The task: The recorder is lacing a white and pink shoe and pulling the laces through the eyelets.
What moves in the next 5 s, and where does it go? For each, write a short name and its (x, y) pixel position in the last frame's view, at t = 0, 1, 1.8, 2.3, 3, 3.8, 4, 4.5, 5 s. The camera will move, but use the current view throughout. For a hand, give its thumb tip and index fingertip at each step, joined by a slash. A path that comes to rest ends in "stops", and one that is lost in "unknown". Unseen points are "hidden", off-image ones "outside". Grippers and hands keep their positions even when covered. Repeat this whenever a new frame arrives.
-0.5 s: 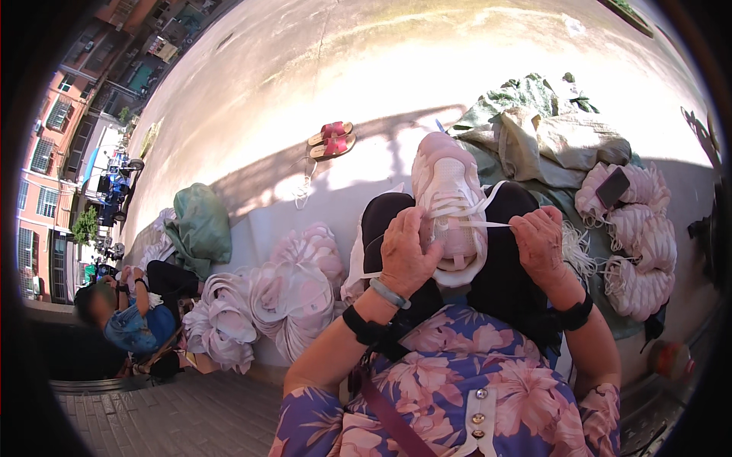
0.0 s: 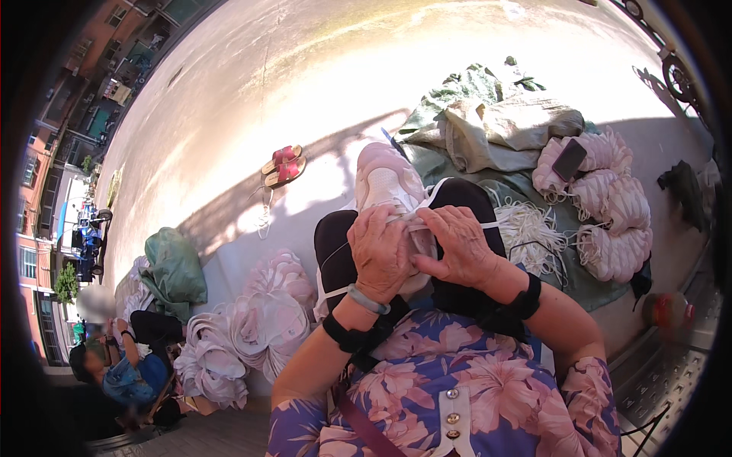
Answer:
white shoelace: (412, 221) (414, 216) (390, 228) (397, 224) (398, 225) (391, 227) stops
left hand: (400, 234)/(398, 225) (414, 224)/(410, 217) (299, 280)/(291, 270) (375, 247)/(363, 238) (375, 246)/(365, 241) (334, 258)/(329, 264) (293, 285)/(294, 292) (285, 294)/(286, 302) (287, 289)/(286, 295)
right hand: (420, 257)/(425, 214) (425, 235)/(421, 222) (426, 235)/(426, 214) (429, 200)/(439, 181) (428, 199)/(426, 206) (415, 236)/(413, 207) (415, 234)/(413, 206) (418, 233)/(420, 214) (448, 230)/(455, 228)

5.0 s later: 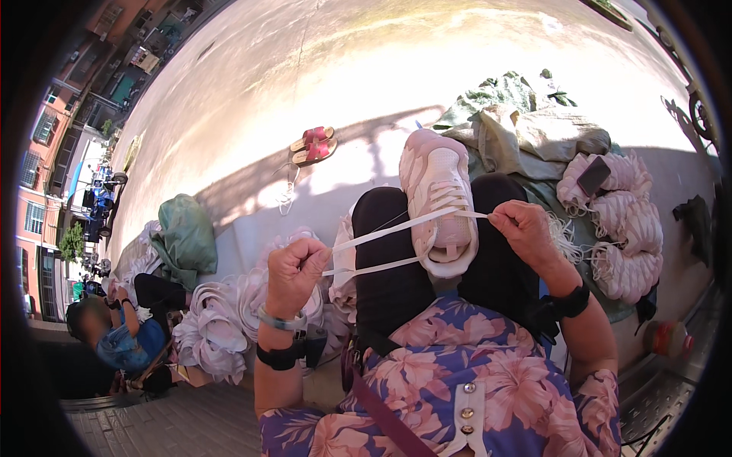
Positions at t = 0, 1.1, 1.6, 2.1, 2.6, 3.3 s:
white shoelace: (441, 210) (457, 207) (457, 205) (444, 199) (447, 196) (439, 194)
left hand: (328, 252)/(325, 259) (425, 229)/(426, 224) (434, 247)/(438, 225) (433, 233)/(438, 211) (433, 227)/(432, 210) (427, 220)/(431, 207)
right hand: (491, 220)/(497, 219) (656, 72)/(632, 42) (667, 74)/(650, 53) (460, 227)/(458, 220) (467, 216)/(467, 210) (449, 217)/(451, 213)

